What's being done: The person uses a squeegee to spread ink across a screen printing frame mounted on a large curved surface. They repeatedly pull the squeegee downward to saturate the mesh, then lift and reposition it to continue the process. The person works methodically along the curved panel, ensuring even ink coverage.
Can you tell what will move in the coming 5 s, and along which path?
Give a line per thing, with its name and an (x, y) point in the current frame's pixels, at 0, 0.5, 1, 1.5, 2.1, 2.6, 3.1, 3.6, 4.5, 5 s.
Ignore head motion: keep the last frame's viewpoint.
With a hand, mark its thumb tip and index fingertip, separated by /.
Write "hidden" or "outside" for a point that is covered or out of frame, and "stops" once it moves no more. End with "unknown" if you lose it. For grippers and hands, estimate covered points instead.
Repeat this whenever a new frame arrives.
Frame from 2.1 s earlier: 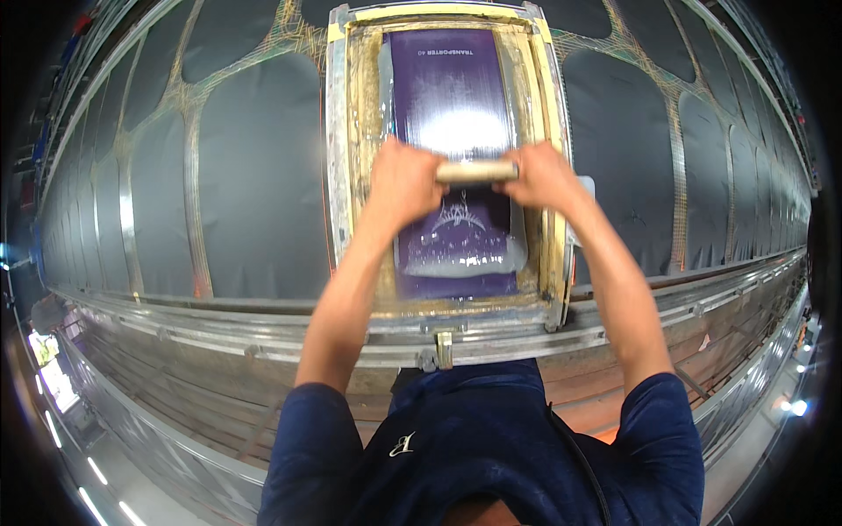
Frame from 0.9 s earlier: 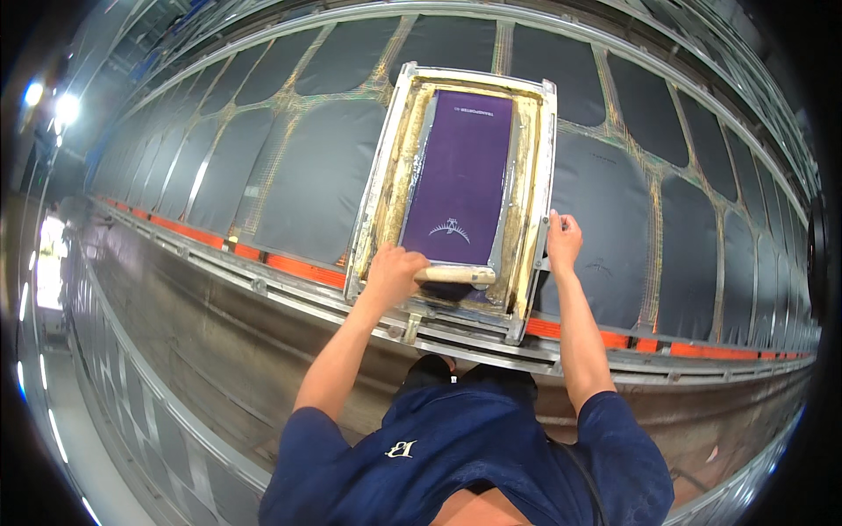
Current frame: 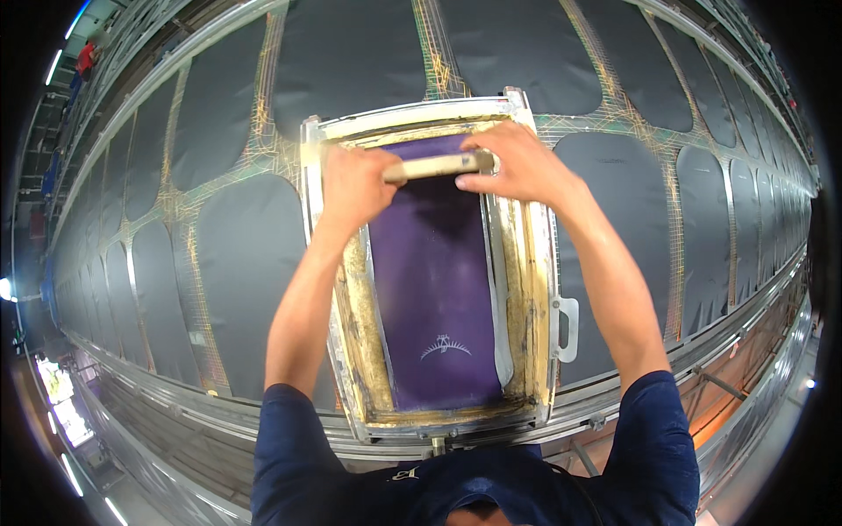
wooden-handled squeegee: (424, 168) (424, 177) (449, 378) (414, 115) (445, 287) (460, 391) (404, 389) (286, 413) (237, 169) (255, 269)
screen printing frame with purple mesh: (434, 270) (434, 270) (434, 270) (434, 270) (434, 270) (438, 261) (382, 250) (274, 280) (262, 289) (262, 289)
left hand: (393, 181)/(394, 171) (409, 200)/(399, 183) (425, 381)/(429, 374) (401, 136)/(392, 119) (423, 300)/(422, 290) (426, 393)/(433, 386) (369, 395)/(373, 388) (267, 414)/(267, 411) (228, 189)/(222, 176) (245, 282)/(238, 272)
right hand: (470, 182)/(473, 147) (467, 190)/(473, 169) (492, 372)/(490, 363) (458, 129)/(463, 110) (488, 294)/(488, 281) (563, 278)/(573, 265) (520, 269)/(520, 273) (361, 293)/(373, 292) (259, 177)/(265, 154) (283, 277)/(285, 264)

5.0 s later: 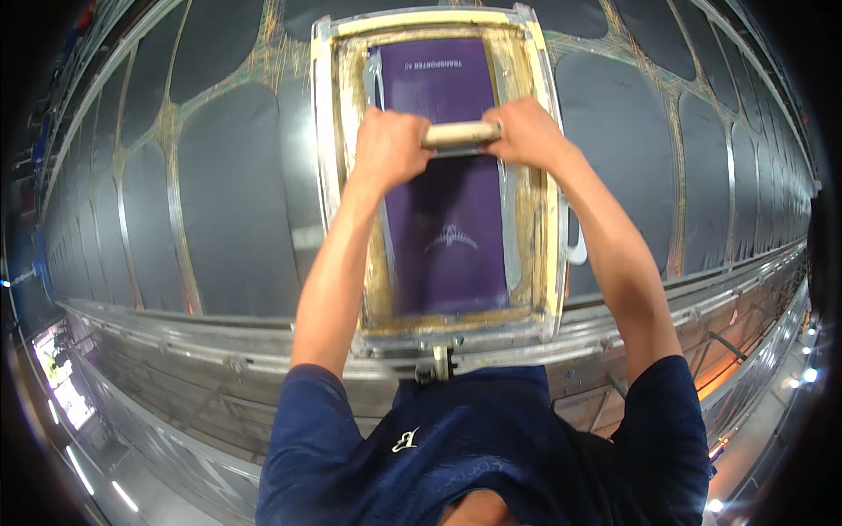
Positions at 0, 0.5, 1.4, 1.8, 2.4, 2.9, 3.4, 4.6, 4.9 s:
wooden-handled squeegee: (447, 138) (452, 217) (456, 97) (479, 278) (461, 290) (266, 307) (251, 301) (174, 294) (192, 363)
screen printing frame with purple mesh: (442, 171) (442, 171) (442, 171) (442, 171) (440, 137) (252, 172) (232, 179) (157, 232) (157, 232)
left hand: (428, 153)/(419, 141) (429, 221)/(427, 213) (432, 117)/(420, 106) (450, 283)/(449, 280) (432, 298)/(431, 295) (250, 313)/(246, 311) (234, 304)/(234, 296) (162, 294)/(158, 286) (179, 362)/(175, 359)
right hand: (488, 150)/(492, 136) (494, 219)/(495, 207) (491, 115)/(493, 99) (513, 281)/(507, 258) (586, 152)/(585, 164) (345, 165)/(357, 171) (321, 179)/(336, 176) (200, 295)/(197, 280) (216, 366)/(211, 358)

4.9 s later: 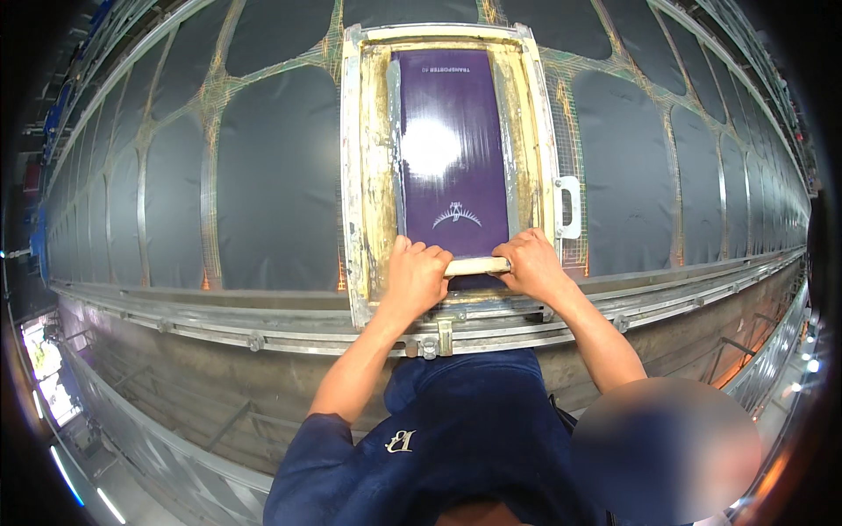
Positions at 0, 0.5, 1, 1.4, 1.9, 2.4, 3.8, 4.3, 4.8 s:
wooden-handled squeegee: (464, 267) (443, 29) (449, 52) (467, 250) (485, 245) (285, 267) (274, 54) (253, 252) (270, 66)
screen printing frame with purple mesh: (451, 160) (451, 160) (451, 160) (451, 160) (460, 137) (308, 146) (273, 151) stops
left hand: (443, 270)/(445, 264) (431, 41)/(425, 28) (435, 61)/(431, 47) (439, 253)/(443, 242) (439, 251)/(445, 248) (261, 284)/(260, 265) (262, 69)/(261, 59) (236, 251)/(240, 242) (252, 79)/(256, 68)
right hand: (498, 264)/(498, 254) (475, 47)/(477, 35) (481, 67)/(485, 55) (507, 254)/(506, 232) (582, 140)/(586, 147) (410, 140)/(416, 146) (299, 56)/(306, 44) (290, 247)/(286, 237) (296, 70)/(304, 60)

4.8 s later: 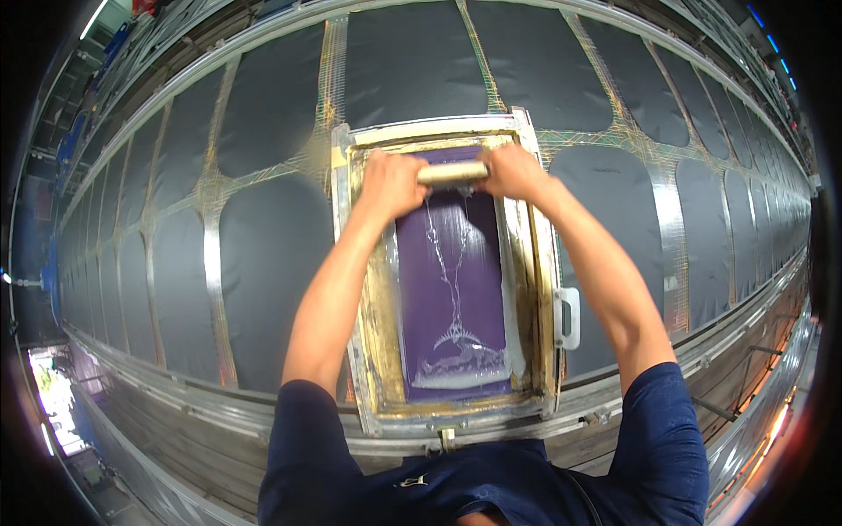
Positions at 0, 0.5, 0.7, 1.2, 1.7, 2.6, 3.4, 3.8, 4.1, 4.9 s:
wooden-handled squeegee: (442, 175) (439, 147) (451, 235) (474, 362) (435, 392) (320, 415) (296, 196) (311, 316) (320, 391) (301, 190)
screen printing frame with purple mesh: (450, 274) (450, 274) (450, 274) (462, 262) (431, 275) (334, 302) (317, 303) stops
left hand: (423, 190)/(424, 176) (427, 165)/(420, 149) (436, 252)/(431, 239) (450, 368)/(449, 366) (412, 398)/(414, 396) (301, 418)/(302, 407) (286, 210)/(283, 194) (298, 322)/(296, 317) (306, 393)/(306, 386) (291, 205)/(288, 192)
right hand: (478, 187)/(483, 174) (474, 162)/(475, 145) (488, 246)/(493, 232) (556, 288)/(563, 269) (549, 290)/(547, 288) (418, 325)/(427, 326) (321, 203)/(330, 185) (339, 323)/(342, 312) (350, 395)/(346, 386) (328, 197)/(333, 177)

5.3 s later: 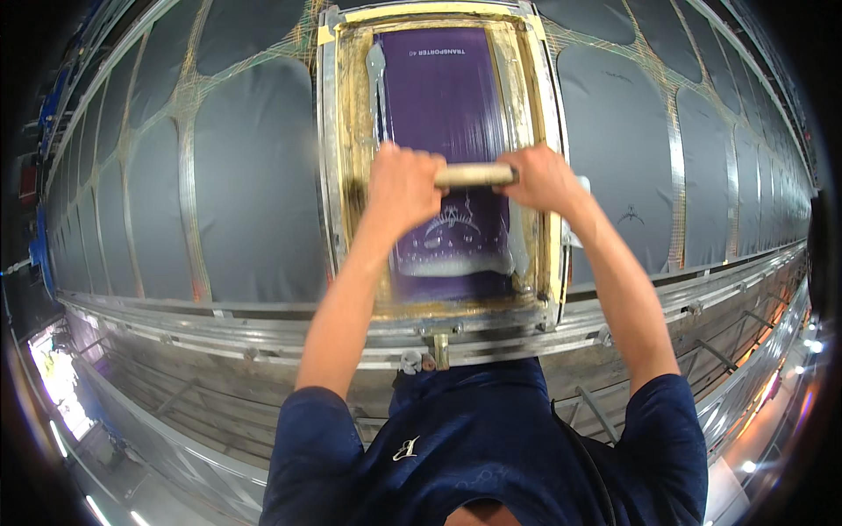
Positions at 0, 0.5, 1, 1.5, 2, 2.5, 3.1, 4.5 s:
wooden-handled squeegee: (460, 178) (470, 264) (357, 261) (275, 309) (250, 125) (251, 80) (272, 264) (245, 225)
screen printing frame with purple mesh: (443, 155) (447, 149) (347, 144) (276, 162) (272, 173) stops
left hand: (438, 190)/(433, 181) (437, 279)/(440, 262) (327, 277)/(331, 258) (257, 315)/(257, 301) (225, 144)/(233, 131) (243, 100)/(236, 88) (248, 257)/(269, 253) (244, 244)/(233, 241)
right hand: (503, 187)/(504, 173) (578, 158)/(579, 161) (484, 144)/(487, 152) (378, 158)/(386, 160) (382, 197)/(393, 184) (466, 300)/(474, 285) (481, 302)/(484, 294) (483, 301)/(484, 293)

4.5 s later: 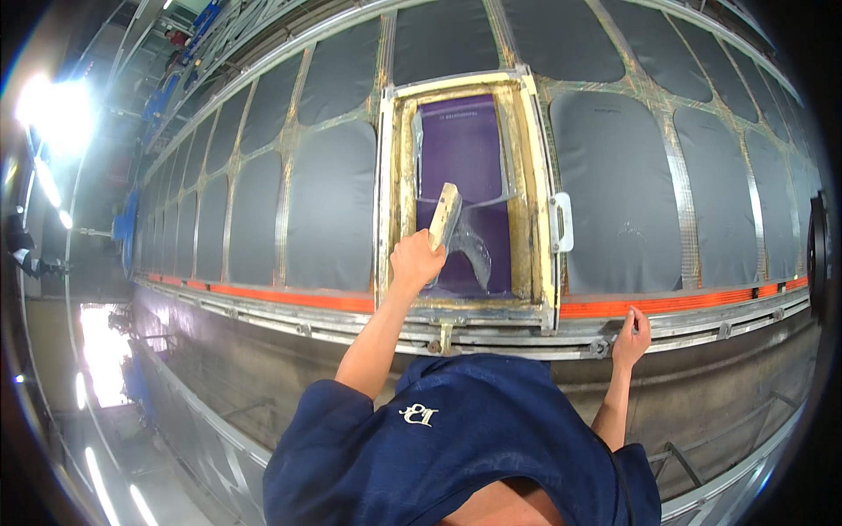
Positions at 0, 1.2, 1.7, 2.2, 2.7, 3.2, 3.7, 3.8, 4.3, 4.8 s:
wooden-handled squeegee: (441, 229) (460, 95) (457, 135) (463, 269) (460, 98) (461, 147) (472, 278) (473, 274) (427, 264) (330, 302)
screen printing frame with purple mesh: (463, 192) (463, 192) (463, 192) (463, 192) (463, 192) (463, 192) (463, 192) (471, 192) (445, 184) (357, 201)
left hand: (438, 245)/(423, 242) (446, 103)/(444, 95) (445, 143)/(436, 137) (445, 273)/(443, 267) (447, 108)/(440, 100) (449, 154)/(441, 148) (441, 286)/(447, 273) (443, 283)/(448, 272) (396, 274)/(400, 268) (310, 306)/(312, 297)
right hand: (632, 313)/(632, 308) (480, 105)/(485, 90) (487, 142)/(494, 130) (502, 270)/(503, 261) (487, 104)/(491, 90) (495, 153)/(497, 141) (530, 230)/(539, 216) (563, 194)/(574, 190) (538, 178)/(542, 184) (421, 196)/(429, 204)

